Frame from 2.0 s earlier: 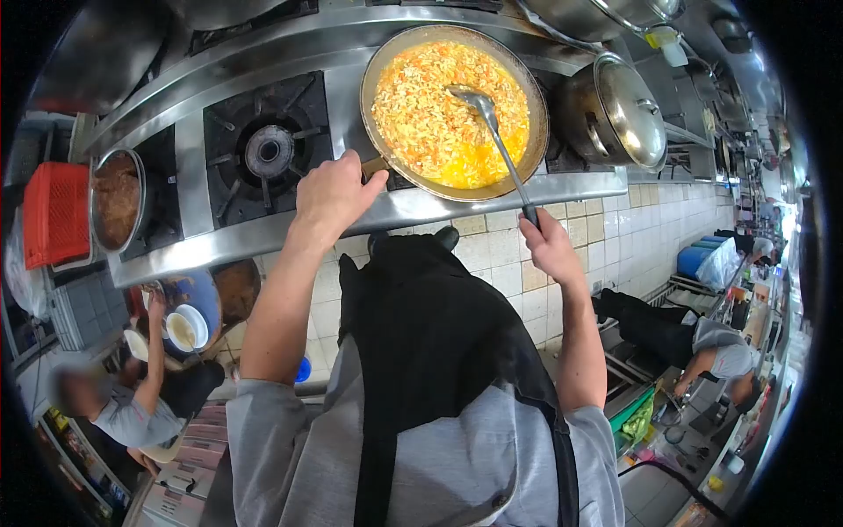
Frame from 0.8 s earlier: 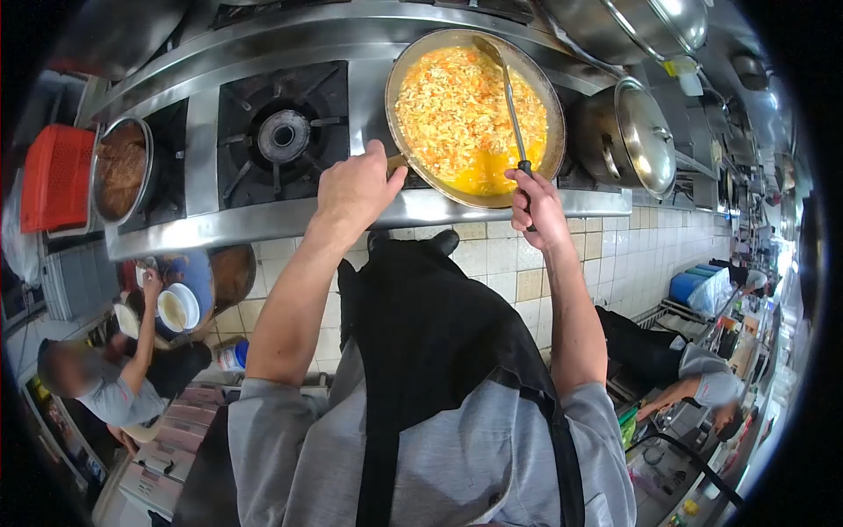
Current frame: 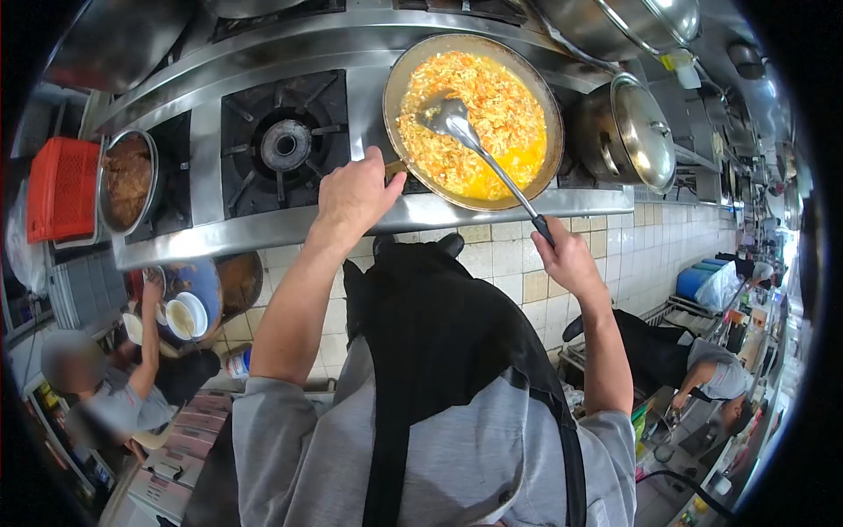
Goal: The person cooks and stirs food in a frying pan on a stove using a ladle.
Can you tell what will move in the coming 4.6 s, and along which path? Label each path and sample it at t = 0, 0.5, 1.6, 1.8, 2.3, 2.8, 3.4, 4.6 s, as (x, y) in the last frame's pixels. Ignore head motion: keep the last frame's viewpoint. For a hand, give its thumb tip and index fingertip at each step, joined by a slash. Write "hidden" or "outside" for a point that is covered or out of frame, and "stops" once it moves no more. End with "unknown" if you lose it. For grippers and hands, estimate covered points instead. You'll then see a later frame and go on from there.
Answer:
long metal spatula with black grip: (490, 161) (473, 184) (569, 251) (568, 248) (529, 187) (535, 193) (550, 185) (547, 149)
right hand: (536, 239)/(543, 223) (525, 257)/(526, 231) (601, 323)/(607, 300) (604, 319)/(612, 291) (543, 247)/(549, 226) (561, 258)/(563, 238) (593, 264)/(592, 240) (584, 221)/(585, 203)

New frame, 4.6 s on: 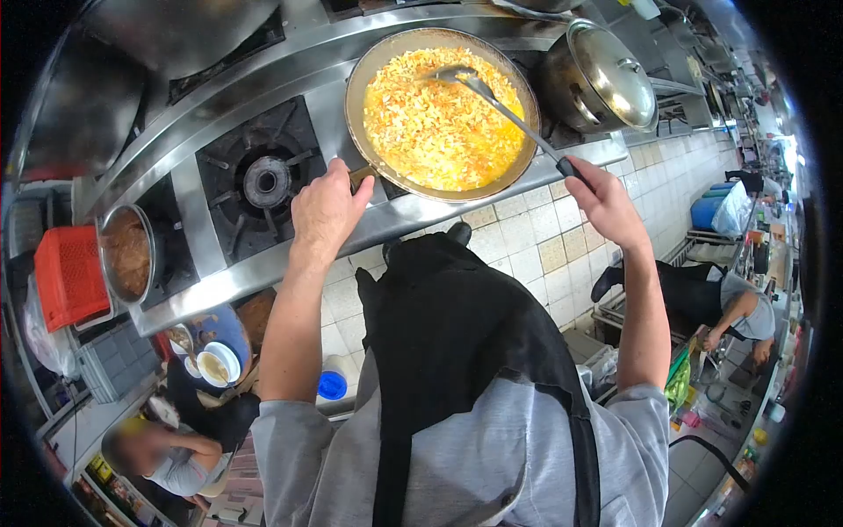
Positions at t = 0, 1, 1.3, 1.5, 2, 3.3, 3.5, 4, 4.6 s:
long metal spatula with black grip: (514, 119) (527, 134) (544, 128) (527, 131) (541, 144) (520, 207) (524, 197) (510, 140) (452, 162)
left hand: (369, 182)/(340, 178) (383, 193)/(351, 193) (383, 193)/(349, 195) (385, 191)/(354, 195) (379, 188)/(346, 189) (373, 185)/(342, 187) (374, 187)/(343, 186) (374, 193)/(341, 182) (371, 183)/(341, 190)
right hand: (570, 182)/(567, 163) (549, 202)/(544, 202) (577, 190)/(581, 189) (546, 189)/(545, 196) (570, 212)/(577, 218) (540, 256)/(534, 270) (548, 248)/(540, 261) (563, 213)/(568, 202) (502, 236)/(499, 222)

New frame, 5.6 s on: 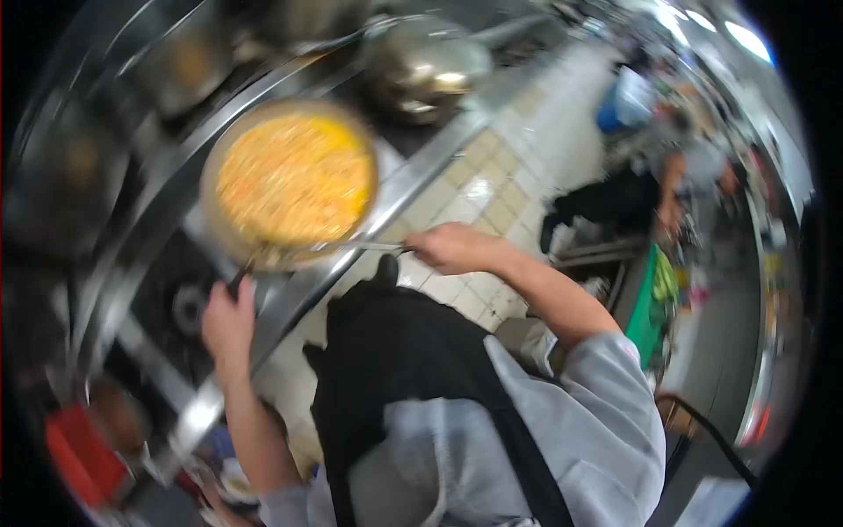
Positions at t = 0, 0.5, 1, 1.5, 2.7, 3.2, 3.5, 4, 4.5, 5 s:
long metal spatula with black grip: (342, 246) (282, 196) (318, 189) (350, 154) (326, 242) (324, 241) (385, 231) (405, 206) (387, 216) (367, 202)
right hand: (418, 259)/(413, 249) (340, 222)/(352, 216) (385, 221)/(390, 211) (392, 187)/(384, 194) (413, 254)/(396, 236) (411, 248)/(394, 228) (479, 242)/(463, 221) (495, 229)/(489, 208) (467, 240)/(445, 218) (436, 235)/(423, 213)

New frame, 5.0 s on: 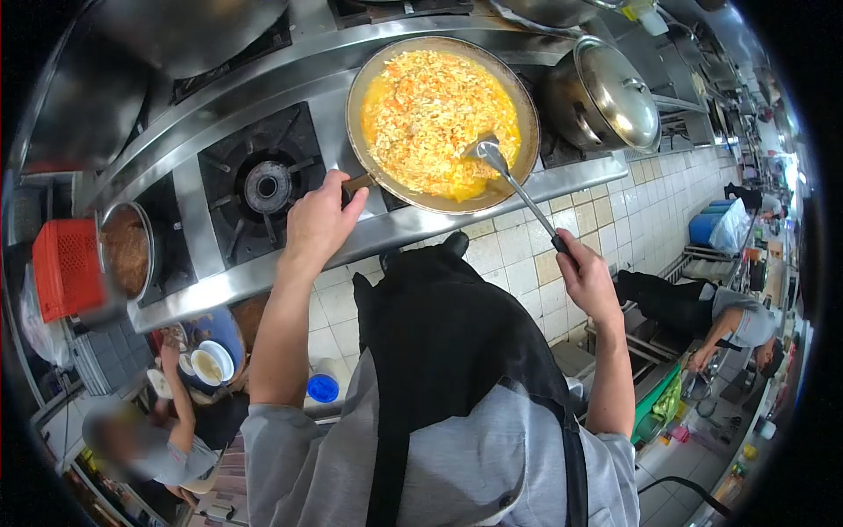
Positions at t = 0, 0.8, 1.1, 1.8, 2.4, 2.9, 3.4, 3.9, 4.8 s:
long metal spatula with black grip: (519, 191) (503, 199) (504, 200) (502, 200) (501, 199) (503, 200) (500, 198) (519, 201) (506, 135)
left hand: (364, 192)/(344, 179) (354, 294)/(348, 299) (350, 338)/(342, 345) (338, 299)/(330, 299) (339, 320)/(331, 320) (343, 313)/(334, 311) (342, 311)/(331, 307) (338, 309)/(328, 306) (333, 331)/(325, 330)
right hand: (562, 258)/(562, 232) (521, 267)/(523, 245) (519, 268)/(524, 246) (515, 269)/(522, 250) (515, 263)/(515, 247) (515, 266)/(517, 251) (512, 268)/(519, 251) (541, 286)/(544, 266) (545, 199)/(536, 198)

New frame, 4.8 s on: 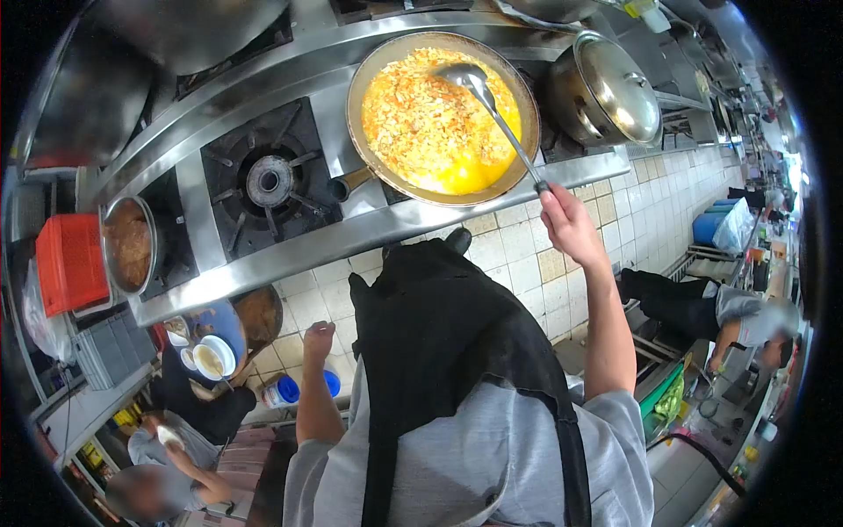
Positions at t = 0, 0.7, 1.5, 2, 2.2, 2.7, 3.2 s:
long metal spatula with black grip: (504, 128) (512, 160) (497, 171) (493, 179) (475, 200) (520, 208) (518, 190)
left hand: (334, 325)/(327, 324) (333, 314)/(325, 315) (330, 308)/(326, 308) (330, 296)/(327, 296) (320, 285)/(322, 287) (369, 220)/(337, 192) (370, 200)/(350, 179)
right hand: (544, 191)/(535, 191) (546, 237)/(542, 230) (536, 238)/(538, 232) (542, 258)/(545, 241) (531, 260)/(533, 245) (575, 284)/(578, 272) (566, 261)/(568, 252)

